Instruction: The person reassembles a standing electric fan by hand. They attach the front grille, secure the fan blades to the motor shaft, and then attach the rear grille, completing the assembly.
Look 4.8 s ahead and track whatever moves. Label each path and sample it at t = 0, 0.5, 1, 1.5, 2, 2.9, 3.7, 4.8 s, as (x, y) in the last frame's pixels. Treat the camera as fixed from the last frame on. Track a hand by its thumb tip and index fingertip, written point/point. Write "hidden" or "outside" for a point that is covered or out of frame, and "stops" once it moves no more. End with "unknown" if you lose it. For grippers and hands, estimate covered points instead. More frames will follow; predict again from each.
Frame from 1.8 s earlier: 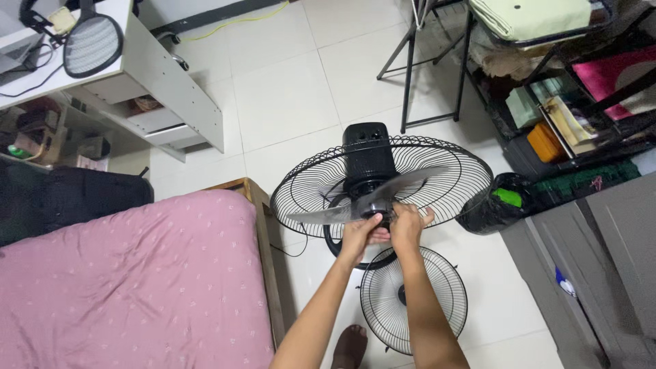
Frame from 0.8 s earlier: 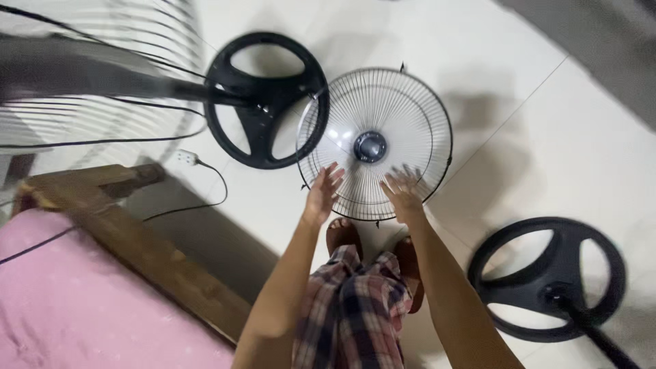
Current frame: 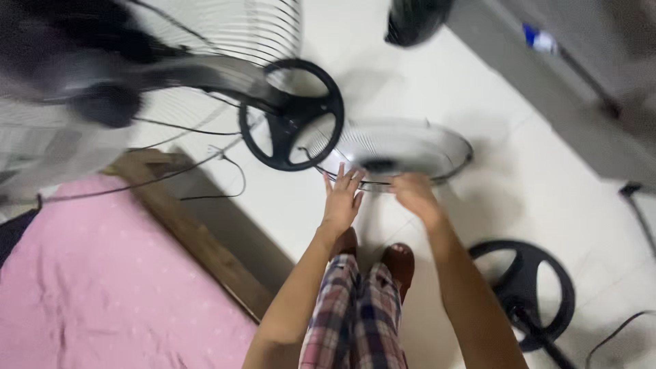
round black wire front fan grille: (387, 157) (353, 230) (171, 216) (100, 161) (50, 130) (84, 118) (67, 42) outside
left hand: (361, 195)/(363, 171) (264, 195)/(278, 203) outside outside outside outside outside outside
right hand: (394, 189)/(394, 186) (386, 192)/(375, 190) (331, 106)/(354, 10) (265, 77)/outside outside outside outside outside

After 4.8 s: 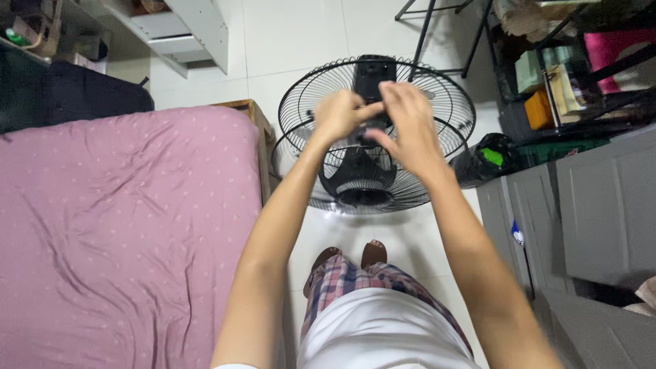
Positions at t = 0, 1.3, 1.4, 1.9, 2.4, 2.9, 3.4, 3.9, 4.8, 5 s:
round black wire front fan grille: (364, 166) (385, 135) (385, 133) stops
left hand: (381, 107)/(358, 122) (289, 83)/(286, 85) (290, 82)/(297, 77) (311, 65)/(308, 71) (314, 66)/(311, 71) (326, 77)/(324, 68) (344, 73)/(335, 72) (358, 48)/(352, 51) (408, 77)/(414, 51) (411, 80)/(414, 59)
right hand: (377, 131)/(387, 88) (496, 145)/(491, 132) (488, 141)/(487, 130) (484, 138)/(471, 128) (483, 136)/(468, 128) (482, 140)/(476, 136) (484, 139)/(479, 134) (484, 138)/(469, 131) (482, 143)/(485, 136) (485, 147)/(485, 132)

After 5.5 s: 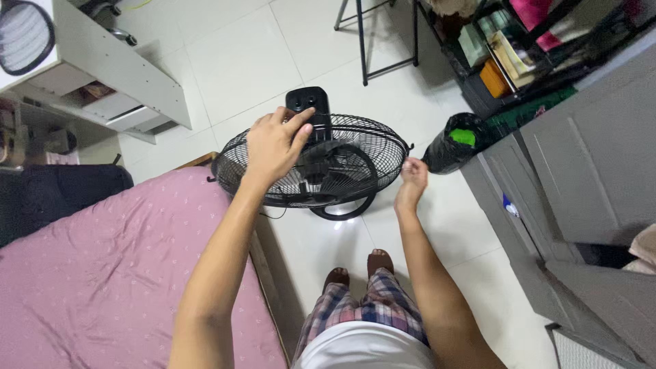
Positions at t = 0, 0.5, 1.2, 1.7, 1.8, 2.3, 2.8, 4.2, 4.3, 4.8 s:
round black wire front fan grille: (313, 170) (316, 170) (316, 172) (314, 171) (313, 170) (311, 171) (309, 171) (236, 189) (240, 186) (271, 176)
black standing fan: (311, 152) (313, 150) (312, 153) (311, 151) (310, 150) (309, 151) (306, 150) (236, 168) (240, 165) (266, 153)
left hand: (310, 126)/(311, 110) (315, 124)/(308, 111) (318, 126)/(309, 113) (320, 124)/(308, 115) (320, 124)/(308, 115) (311, 126)/(302, 117) (316, 126)/(304, 115) (244, 212)/(203, 183) (253, 209)/(205, 180) (249, 193)/(212, 171)
right hand: (408, 161)/(412, 156) (410, 163)/(412, 156) (408, 158)/(409, 150) (402, 146)/(412, 134) (402, 144)/(410, 131) (413, 137)/(402, 133) (402, 124)/(390, 118) (204, 150)/(228, 127) (209, 150)/(229, 124) (209, 177)/(193, 163)

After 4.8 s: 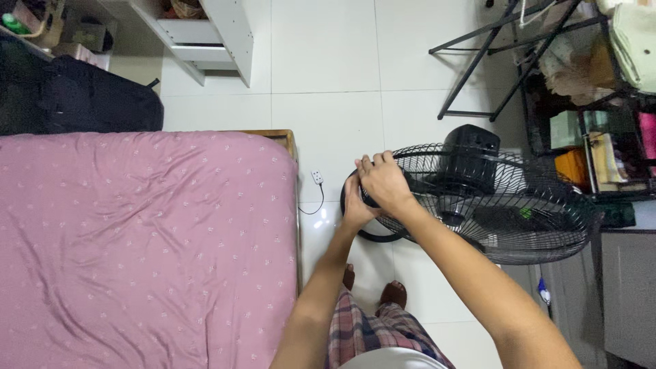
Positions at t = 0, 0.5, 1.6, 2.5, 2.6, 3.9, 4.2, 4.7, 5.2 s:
round black wire front fan grille: (472, 217) (484, 210) (479, 209) (503, 226) (503, 226) (495, 224) (488, 223) (466, 214) (466, 214)
black standing fan: (461, 187) (472, 182) (466, 181) (516, 203) (516, 203) (496, 200) (488, 199) (462, 187) (462, 187)
left hand: (390, 207)/(359, 169) (391, 198)/(368, 172) (393, 212)/(368, 174) (478, 244)/(492, 246) (522, 253)/(541, 246) outside/(627, 188) outside/(624, 189) (642, 222)/outside (369, 218)/(371, 214)
right hand: (371, 180)/(359, 157) (369, 175)/(375, 165) (368, 171)/(379, 169) (479, 281)/(474, 271) (489, 280)/(483, 269) (517, 250)/(511, 232) (530, 253)/(525, 231) (540, 271)/(560, 270) (458, 183)/(483, 157)

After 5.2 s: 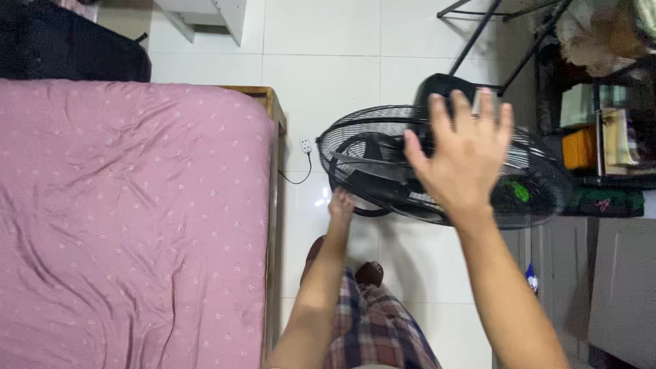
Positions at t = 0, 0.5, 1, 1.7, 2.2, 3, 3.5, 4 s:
round black wire front fan grille: (436, 179) (439, 182) (441, 181) (437, 179) (435, 177) (465, 180) (484, 205) (530, 258)
black standing fan: (436, 149) (435, 151) (432, 151) (428, 151) (429, 147) (475, 146) (503, 172) (547, 222)
left hand: (342, 182)/(346, 178) (341, 161)/(351, 151) (345, 172)/(350, 163) (345, 171)/(362, 162) (354, 170)/(370, 161) (342, 134)/(349, 132) (405, 163)/(410, 164) (497, 183)/(492, 177)
right hand: (407, 129)/(439, 100) (420, 142)/(441, 115) (427, 135)/(449, 115) (436, 135)/(452, 114) (415, 133)/(439, 113) (572, 151)/(566, 130) (632, 192)/(627, 179) (579, 268)/(621, 257)

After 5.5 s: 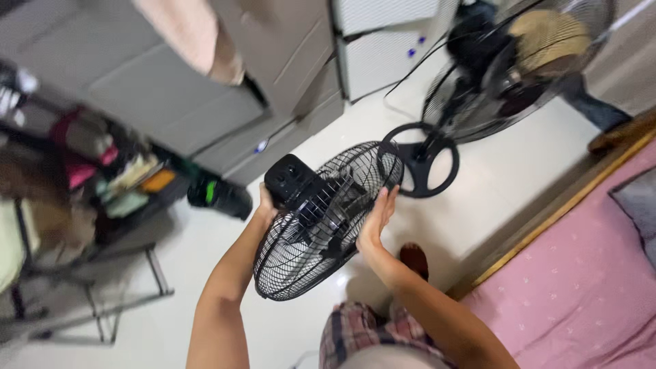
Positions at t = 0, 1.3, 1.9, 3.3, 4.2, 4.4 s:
round black wire front fan grille: (333, 231) (409, 178) (451, 176) hidden hidden hidden
black standing fan: (316, 205) (421, 140) (272, 248) stops
small round black cap: hidden hidden hidden (486, 104) (480, 108) (509, 85)
left hand: (265, 177)/(290, 174) (350, 160)/(336, 154) (493, 140)/(463, 123) (482, 116)/(479, 116) (478, 109)/(480, 108) (509, 89)/(510, 86)
right hand: (384, 192)/(398, 187) (445, 138)/(426, 133) (587, 53)/(533, 62) (530, 51)/(517, 60) (512, 65)/(505, 72) (533, 59)/(523, 57)

